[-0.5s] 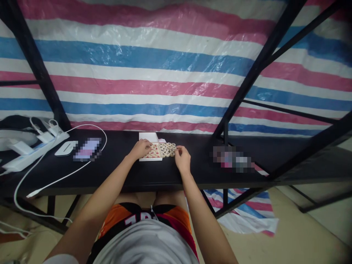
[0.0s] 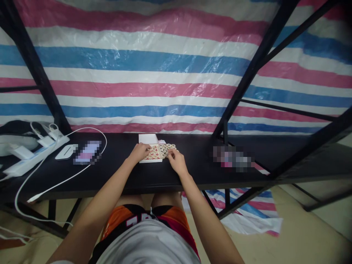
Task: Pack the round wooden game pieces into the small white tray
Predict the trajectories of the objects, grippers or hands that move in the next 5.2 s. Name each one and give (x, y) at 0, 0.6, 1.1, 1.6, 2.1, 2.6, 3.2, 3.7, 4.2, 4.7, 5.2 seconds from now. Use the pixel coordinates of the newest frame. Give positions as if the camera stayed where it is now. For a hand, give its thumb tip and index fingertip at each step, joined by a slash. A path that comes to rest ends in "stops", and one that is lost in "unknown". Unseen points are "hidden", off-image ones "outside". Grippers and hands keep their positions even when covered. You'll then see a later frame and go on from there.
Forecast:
left hand: (149, 151)/(151, 150) (161, 155)/(160, 155) (147, 148)/(148, 146) (141, 147)/(143, 146) (141, 148)/(143, 145) (145, 147)/(145, 145) (137, 145)/(134, 148) (134, 146)/(135, 147) (148, 146)/(150, 146) (150, 158)/(152, 159) (152, 169)/(153, 166)
right hand: (170, 154)/(167, 153) (164, 155)/(160, 151) (177, 154)/(178, 154) (157, 149)/(155, 148) (154, 146)/(154, 146) (148, 145)/(149, 140) (161, 150)/(158, 149) (155, 150)/(152, 149) (156, 147)/(154, 145) (153, 164)/(151, 163) (160, 163)/(154, 159)

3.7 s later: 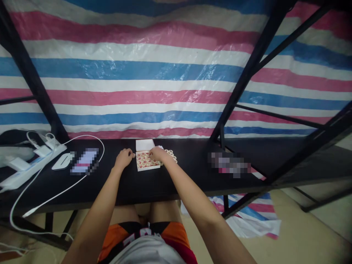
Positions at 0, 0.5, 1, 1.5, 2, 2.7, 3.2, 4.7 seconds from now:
round wooden piece with red mark: hidden hidden (151, 171) (151, 172) (142, 166) (132, 159) stops
left hand: (132, 154)/(133, 155) (145, 154)/(148, 155) (147, 168)/(149, 168) (150, 179)/(151, 175) (150, 185)/(156, 185) (132, 166)/(135, 165) (133, 169)/(135, 169) (128, 165)/(131, 164)
right hand: (153, 158)/(150, 156) (154, 156)/(151, 153) (151, 173)/(149, 172) (158, 172)/(152, 168) (158, 169)/(154, 165) (158, 169)/(154, 165) (155, 159)/(153, 158) (133, 166)/(132, 162)

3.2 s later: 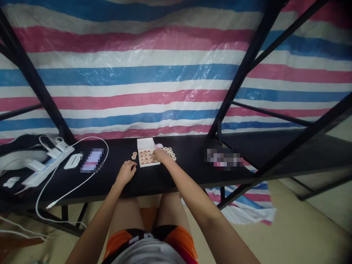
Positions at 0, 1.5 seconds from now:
right hand: (156, 157)/(154, 156) (136, 164)/(134, 160)

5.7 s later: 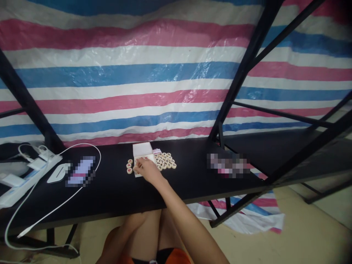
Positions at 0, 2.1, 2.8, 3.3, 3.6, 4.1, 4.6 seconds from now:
round wooden piece with red mark: (135, 169) (127, 175) (127, 174) (127, 174) (130, 174) stops
left hand: (146, 208)/(150, 200) (124, 177)/(127, 176) (128, 174)/(133, 166) (128, 174)/(127, 174) (130, 174)/(127, 174) (130, 171)/(129, 167) (132, 173)/(131, 164)

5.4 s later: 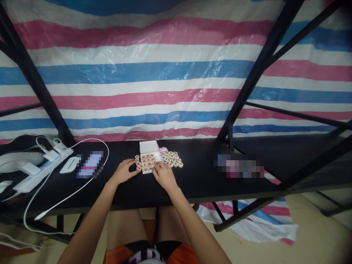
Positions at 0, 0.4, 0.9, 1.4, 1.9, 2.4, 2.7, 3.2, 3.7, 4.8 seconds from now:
round wooden piece with red mark: hidden hidden hidden (146, 171) (129, 160) (131, 158) (131, 158) hidden hidden (132, 159)
left hand: (139, 171)/(137, 160) (138, 167)/(137, 159) (141, 168)/(142, 164) (145, 174)/(149, 170) (129, 162)/(129, 160) (130, 163)/(132, 158) (129, 162)/(131, 158) (135, 164)/(138, 161) (138, 166)/(142, 163) (129, 171)/(129, 169)
right hand: (154, 168)/(154, 169) (155, 167)/(155, 168) (154, 168)/(152, 168) (148, 174)/(146, 175) (154, 168)/(156, 169) (151, 171)/(154, 170) (146, 174)/(151, 167) (150, 169)/(152, 168) (152, 167)/(152, 165) (156, 167)/(155, 168)

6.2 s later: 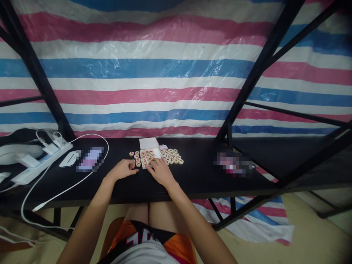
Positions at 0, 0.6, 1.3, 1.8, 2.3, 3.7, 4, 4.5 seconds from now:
round wooden piece with red mark: (132, 166) (132, 163) (132, 160) (131, 157) stops
left hand: (138, 171)/(131, 170) (139, 167)/(134, 166) (133, 159)/(133, 161) (134, 160)/(135, 157) (143, 166)/(146, 161) (134, 165)/(137, 165) (136, 168)/(139, 167) (137, 168)/(141, 168)

